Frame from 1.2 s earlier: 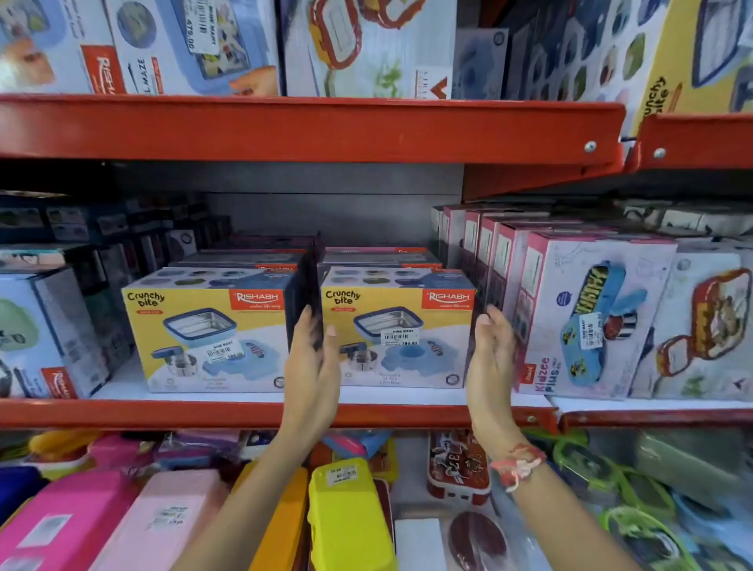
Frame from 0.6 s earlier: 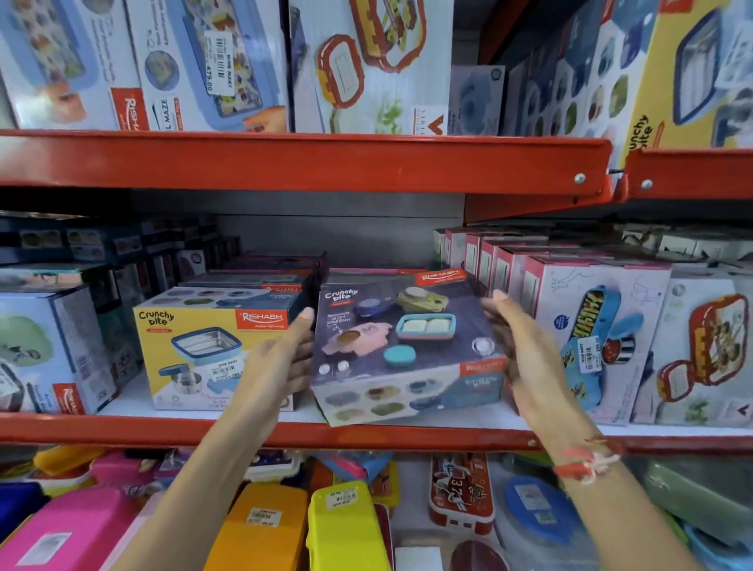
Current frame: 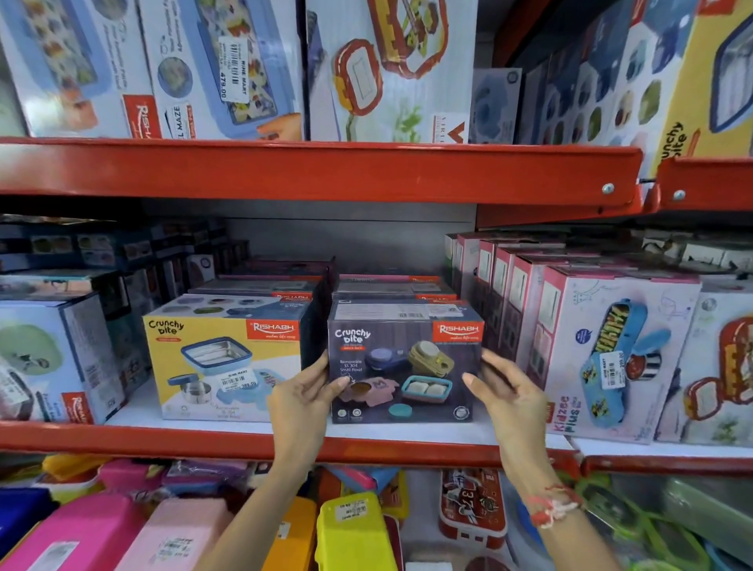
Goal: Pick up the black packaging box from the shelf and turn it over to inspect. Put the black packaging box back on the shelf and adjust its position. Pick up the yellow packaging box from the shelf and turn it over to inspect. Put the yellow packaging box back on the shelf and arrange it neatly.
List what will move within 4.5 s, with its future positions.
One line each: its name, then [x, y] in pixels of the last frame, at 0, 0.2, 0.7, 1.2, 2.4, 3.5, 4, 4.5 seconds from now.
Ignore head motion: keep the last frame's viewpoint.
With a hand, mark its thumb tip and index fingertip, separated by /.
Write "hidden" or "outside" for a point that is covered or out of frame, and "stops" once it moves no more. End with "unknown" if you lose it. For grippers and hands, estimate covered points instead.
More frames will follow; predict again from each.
yellow and black Crunchy Bite box: [232, 358] [232, 358] [232, 358] [216, 360] [213, 365] [209, 371] stops
left hand: [345, 386]/[324, 353] [343, 380]/[325, 346] [141, 353]/[157, 331] [91, 340]/[149, 353] [139, 376]/[134, 343] [77, 378]/[117, 361] [307, 370]/[309, 343] [286, 386]/[311, 355]
right hand: [465, 383]/[478, 354] [464, 384]/[478, 356] [297, 361]/[301, 340] [289, 334]/[287, 339] [268, 373]/[300, 342] [350, 386]/[338, 369] [473, 367]/[482, 344] [476, 387]/[477, 357]

